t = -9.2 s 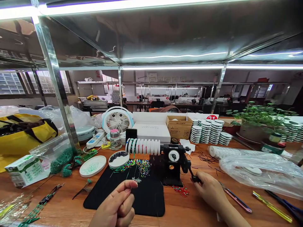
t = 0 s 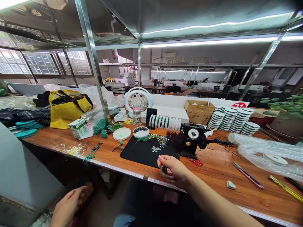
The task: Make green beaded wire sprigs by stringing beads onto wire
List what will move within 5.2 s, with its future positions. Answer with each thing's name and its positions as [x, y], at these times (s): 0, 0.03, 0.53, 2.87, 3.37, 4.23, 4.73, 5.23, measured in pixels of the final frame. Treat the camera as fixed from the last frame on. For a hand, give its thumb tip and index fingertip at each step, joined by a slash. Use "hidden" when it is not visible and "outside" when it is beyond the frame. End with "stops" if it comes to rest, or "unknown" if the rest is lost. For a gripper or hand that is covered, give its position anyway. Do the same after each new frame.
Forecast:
small black lighter-like tool: [164, 169] [165, 170] [173, 197] outside outside outside outside outside
left hand: [84, 188]/[84, 189] [84, 188]/[85, 188] [98, 198]/[103, 187] [102, 204]/[104, 198] outside/[144, 206] [64, 175]/[65, 175] unknown
right hand: [160, 156]/[160, 166] [160, 156]/[161, 166] [165, 177]/[165, 192] [213, 210]/outside [225, 221]/outside [233, 212]/outside [244, 205]/outside [225, 221]/outside

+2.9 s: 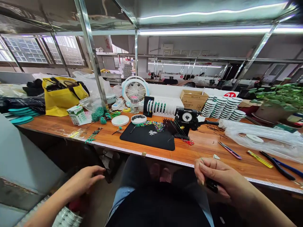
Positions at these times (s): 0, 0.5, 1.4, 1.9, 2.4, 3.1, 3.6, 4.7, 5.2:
small black lighter-like tool: [212, 185] [218, 187] [226, 186] [238, 183] [225, 191] hidden hidden [237, 129] hidden
left hand: [105, 175]/[106, 172] [137, 190]/[143, 171] [67, 155]/[68, 153] unknown
right hand: [197, 164]/[201, 180] [204, 160]/[206, 179] [211, 159]/[214, 177] [220, 157]/[226, 174] [206, 168]/[210, 187] [147, 178]/[149, 187] [205, 131]/[206, 120] [235, 116]/[219, 119] [221, 123]/[220, 114]

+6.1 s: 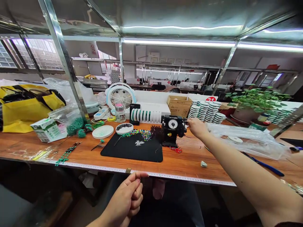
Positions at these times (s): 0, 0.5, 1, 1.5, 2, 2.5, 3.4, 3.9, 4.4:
black crank handle of the winding machine: [187, 123] [188, 139] [190, 126] hidden hidden hidden hidden hidden hidden
bunch of green beaded strands: hidden [100, 189] [136, 159] [144, 131] [147, 131] [144, 128] [143, 128] stops
left hand: [140, 177]/[145, 176] [139, 191]/[143, 193] [144, 135]/[148, 134] [147, 121]/[149, 118] [146, 118]/[148, 118] [144, 117]/[147, 120] stops
right hand: [189, 125]/[186, 125] [191, 141]/[190, 143] [192, 127]/[190, 128] [171, 121]/[168, 110] [150, 122]/[148, 112] [150, 116]/[148, 118] [149, 105]/[148, 106] [146, 108]/[145, 110] [143, 106]/[144, 108]

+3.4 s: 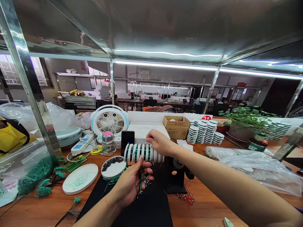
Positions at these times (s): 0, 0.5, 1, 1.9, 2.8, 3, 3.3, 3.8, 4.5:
bunch of green beaded strands: [143, 177] [141, 177] [141, 177] [141, 178] [144, 179] [145, 179] [143, 175] [145, 175] [145, 169]
right hand: [148, 139]/[147, 141] [144, 143]/[144, 145] [141, 141]/[142, 143] [147, 147]/[146, 150] [159, 172]/[155, 169] [156, 160]/[148, 154] [152, 159]/[148, 161] [155, 163]/[149, 159] [151, 147]/[146, 146]

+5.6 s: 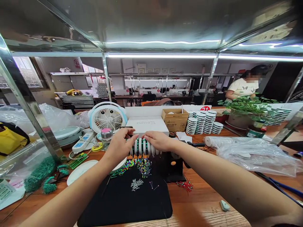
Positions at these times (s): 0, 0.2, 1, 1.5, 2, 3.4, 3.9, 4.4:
bunch of green beaded strands: [141, 146] [140, 146] [144, 143] [144, 144] [144, 145] [132, 156] [137, 155] [144, 152]
left hand: [136, 136]/[135, 135] [135, 146]/[137, 142] [141, 148]/[147, 145] [139, 160]/[150, 161] [145, 154]/[150, 153] [147, 149]/[147, 147] stops

